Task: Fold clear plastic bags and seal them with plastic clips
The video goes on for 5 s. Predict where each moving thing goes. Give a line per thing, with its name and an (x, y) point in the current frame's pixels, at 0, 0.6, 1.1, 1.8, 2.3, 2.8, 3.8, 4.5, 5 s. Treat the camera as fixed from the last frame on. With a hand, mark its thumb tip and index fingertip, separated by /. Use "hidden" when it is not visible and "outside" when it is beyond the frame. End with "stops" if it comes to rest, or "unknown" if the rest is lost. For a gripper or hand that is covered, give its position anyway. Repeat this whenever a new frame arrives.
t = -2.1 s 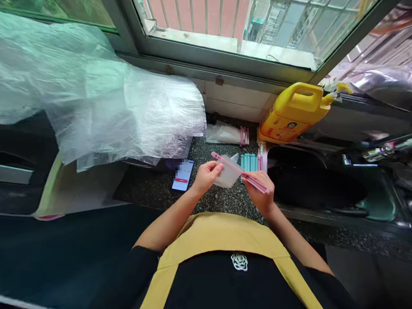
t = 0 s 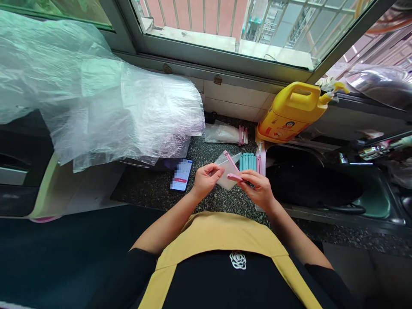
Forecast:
folded clear plastic bag: (227, 173) (228, 172) (228, 172) (224, 174) (215, 168) (234, 171) (246, 167) (244, 161) (244, 167)
pink sealing clip: (235, 169) (241, 176) (241, 186) (234, 168) (235, 165) (244, 169) (248, 176) (245, 168) (255, 176)
left hand: (225, 170)/(222, 173) (227, 165)/(222, 171) (231, 162)/(227, 166) (221, 168)/(217, 171) (207, 165)/(206, 171) (228, 168)/(226, 173) (242, 167)/(235, 174) (243, 159)/(238, 159) (244, 163)/(239, 162)
right hand: (239, 181)/(234, 179) (242, 182)/(239, 180) (241, 186)/(236, 185) (240, 181)/(236, 180) (240, 178)/(237, 176) (251, 184)/(247, 179) (262, 181)/(262, 176) (259, 173)/(260, 168) (259, 164)/(259, 162)

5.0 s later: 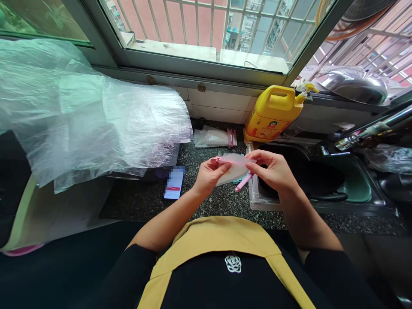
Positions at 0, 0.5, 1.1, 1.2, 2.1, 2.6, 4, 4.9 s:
folded clear plastic bag: (232, 168) (229, 167) (231, 167) (232, 167) (233, 172) (235, 174) (233, 176) (233, 179)
pink sealing clip: (243, 176) (240, 171) (249, 149) (251, 148) (242, 152) (253, 166) (235, 168) (234, 167)
left hand: (231, 165)/(228, 164) (228, 162)/(225, 162) (229, 161)/(230, 163) (228, 162)/(229, 164) (231, 172)/(229, 175) (234, 164)/(230, 173) stops
right hand: (245, 164)/(246, 162) (248, 179)/(249, 168) (253, 159)/(255, 157) (253, 156)/(256, 149) (245, 164)/(248, 167) (256, 173)/(254, 166) (239, 174)/(239, 159) (238, 170)/(240, 171)

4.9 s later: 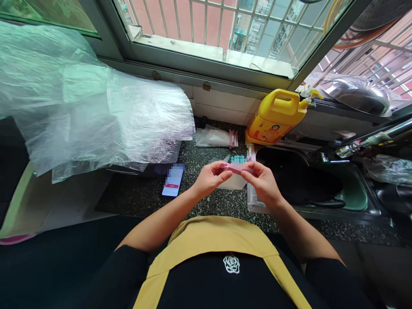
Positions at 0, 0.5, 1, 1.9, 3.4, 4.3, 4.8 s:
folded clear plastic bag: (234, 179) (233, 180) (232, 178) (230, 178) (237, 160) (228, 157) (223, 149)
pink sealing clip: (236, 168) (236, 168) (233, 167) (231, 166) (246, 144) (249, 135) (246, 126)
left hand: (234, 172)/(232, 172) (235, 171)/(232, 173) (232, 170)/(230, 173) (230, 169)/(228, 173) (228, 178)/(223, 181) (244, 135)/(241, 132) (228, 106)/(226, 113)
right hand: (239, 171)/(241, 172) (232, 174)/(234, 173) (230, 172)/(232, 174) (228, 171)/(232, 174) (244, 149)/(248, 152) (240, 143)/(244, 132) (221, 171)/(223, 175)

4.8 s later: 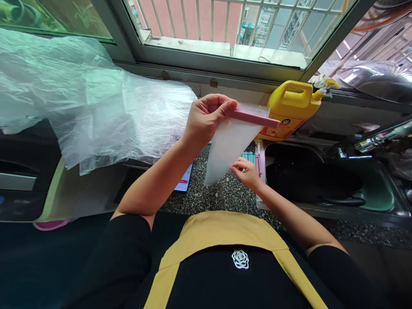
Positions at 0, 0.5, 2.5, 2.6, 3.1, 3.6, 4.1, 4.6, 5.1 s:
folded clear plastic bag: (230, 142) (231, 145) (234, 124) (234, 126) (226, 136) (225, 136) (218, 134) stops
pink sealing clip: (254, 118) (258, 127) (259, 126) (257, 128) (247, 138) stops
left hand: (235, 98)/(233, 106) (246, 110)/(240, 116) unknown
right hand: (229, 166)/(231, 170) (266, 136)/(260, 131) (257, 128)/(259, 122) (255, 129)/(257, 124) (246, 137)/(248, 136) (245, 139)/(248, 137) (245, 129)/(244, 129) (216, 107)/(215, 108) (197, 99)/(199, 103)

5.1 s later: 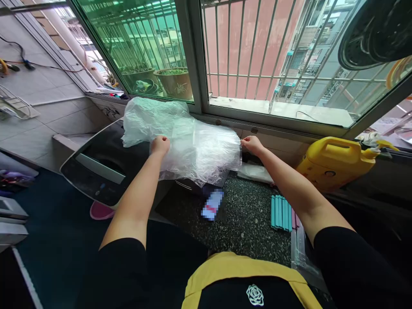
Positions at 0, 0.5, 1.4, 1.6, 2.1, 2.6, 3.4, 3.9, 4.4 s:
large clear plastic bag: (203, 152) (202, 152) (276, 151) (352, 178) outside outside (291, 221) (284, 221) (285, 221)
left hand: (167, 141)/(169, 141) (176, 140)/(175, 137) (233, 139)/(234, 138) (272, 161)/(277, 161) (356, 227)/(357, 232) outside (270, 208)/(266, 197) (257, 192)/(253, 186) (265, 181)/(262, 183)
right hand: (240, 141)/(241, 144) (234, 143)/(235, 145) (325, 122)/(323, 123) outside unknown

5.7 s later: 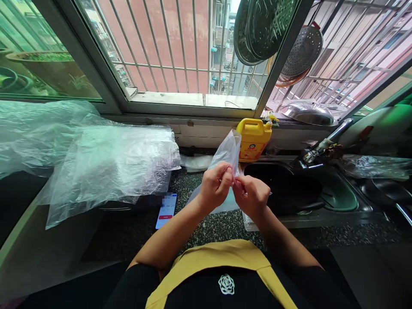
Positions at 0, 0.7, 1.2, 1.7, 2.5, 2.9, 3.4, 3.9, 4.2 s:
large clear plastic bag: (223, 165) (220, 162) (210, 150) (175, 140) (179, 148) (203, 173) (219, 186) (227, 189) (218, 180)
left hand: (232, 169)/(234, 177) (220, 154)/(224, 162) (177, 118)/(187, 131) (136, 116)/(144, 118) (125, 108)/(142, 129) (177, 139)/(182, 156) (185, 137)/(190, 147) (224, 158)/(218, 150) (164, 170)/(170, 166)
right hand: (237, 180)/(234, 182) (227, 180)/(235, 167) (228, 229)/(228, 226) (216, 184)/(207, 193) (227, 181)/(229, 185) (245, 146)/(226, 143) (258, 131)/(253, 136) (230, 157)/(230, 163) (234, 155)/(235, 161)

